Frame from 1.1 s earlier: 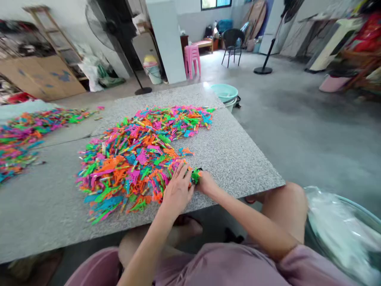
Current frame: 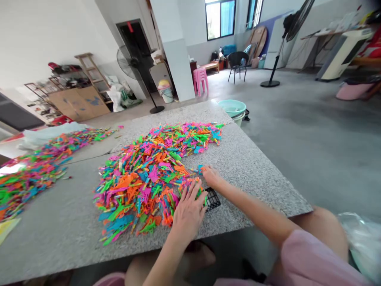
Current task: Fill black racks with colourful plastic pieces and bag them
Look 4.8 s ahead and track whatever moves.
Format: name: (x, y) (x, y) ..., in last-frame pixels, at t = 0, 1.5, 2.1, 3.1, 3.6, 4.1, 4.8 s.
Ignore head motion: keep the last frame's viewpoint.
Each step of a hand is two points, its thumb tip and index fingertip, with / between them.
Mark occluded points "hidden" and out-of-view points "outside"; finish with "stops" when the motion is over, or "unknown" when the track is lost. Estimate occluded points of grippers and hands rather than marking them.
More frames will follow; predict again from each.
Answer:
blue and orange plastic pieces: (201, 169) (222, 184) (209, 182) (203, 187) hidden hidden hidden
blue and pink plastic pieces: hidden hidden hidden hidden (199, 157) (217, 168) (214, 195)
right hand: (204, 175)/(201, 175) (226, 193)/(222, 191) (205, 189)/(202, 186) (206, 177)/(200, 171) (204, 160)/(202, 161) (217, 177)/(221, 170) (211, 204)/(212, 204)

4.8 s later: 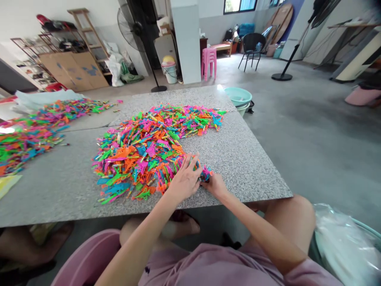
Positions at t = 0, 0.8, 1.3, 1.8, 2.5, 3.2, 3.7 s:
blue plastic pieces: hidden hidden hidden hidden (220, 127) (195, 162) hidden
left hand: (198, 181)/(202, 172) (196, 181)/(201, 171) (212, 188)/(213, 171) (208, 180)/(210, 167) (200, 178)/(201, 173) (195, 177)/(198, 173) (196, 177)/(203, 168)
right hand: (202, 182)/(203, 182) (201, 182)/(202, 181) (199, 182)/(194, 170) unknown

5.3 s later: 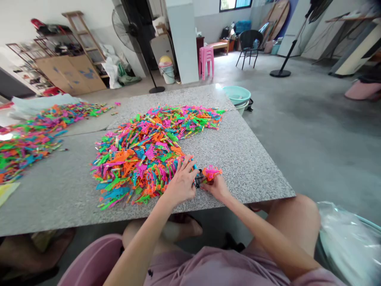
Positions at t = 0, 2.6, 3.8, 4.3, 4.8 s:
bunch of blue plastic pieces: hidden (200, 145) (205, 145) (214, 182) (207, 213)
left hand: (192, 185)/(201, 175) (196, 180)/(198, 175) (194, 182)/(200, 170) (221, 191)/(207, 168) (214, 222)/(211, 207)
right hand: (202, 185)/(201, 183) (196, 170)/(193, 169) (212, 149)/(212, 150) (226, 191)/(223, 190) (209, 214)/(214, 205)

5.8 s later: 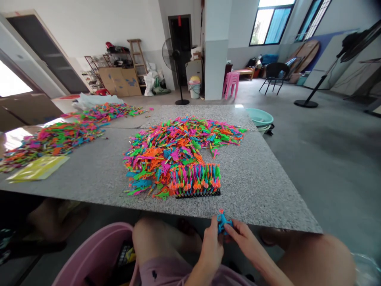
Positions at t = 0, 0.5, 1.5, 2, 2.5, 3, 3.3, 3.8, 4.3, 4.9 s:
bunch of blue plastic pieces: (223, 223) (220, 212) (235, 182) (218, 183) hidden hidden hidden hidden hidden hidden
pink and green plastic pieces: hidden hidden hidden hidden hidden (220, 160) (221, 166) (234, 174) (221, 171) (227, 175)
left hand: (226, 235)/(225, 220) (225, 214)/(224, 221) (225, 186)/(229, 183) (216, 183)/(225, 173) (219, 182)/(221, 178) (218, 185)/(218, 180) (217, 183)/(219, 180) stops
right hand: (223, 226)/(224, 233) (227, 222)/(228, 219) (229, 195)/(231, 192) (217, 189)/(216, 188) (216, 188)/(214, 186) (213, 168)/(211, 167) (219, 160)/(218, 161) (233, 186)/(236, 185) (219, 180)/(219, 178) (219, 176)/(221, 175)

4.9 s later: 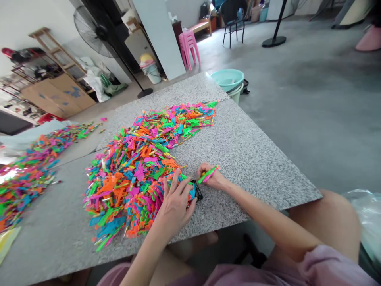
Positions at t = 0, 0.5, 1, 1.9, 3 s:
pink and green plastic pieces: (207, 175) (193, 178) hidden hidden hidden
green and pink plastic pieces: hidden hidden hidden (204, 152) (200, 183)
right hand: (199, 179)/(200, 177) (190, 179)/(188, 178) unknown

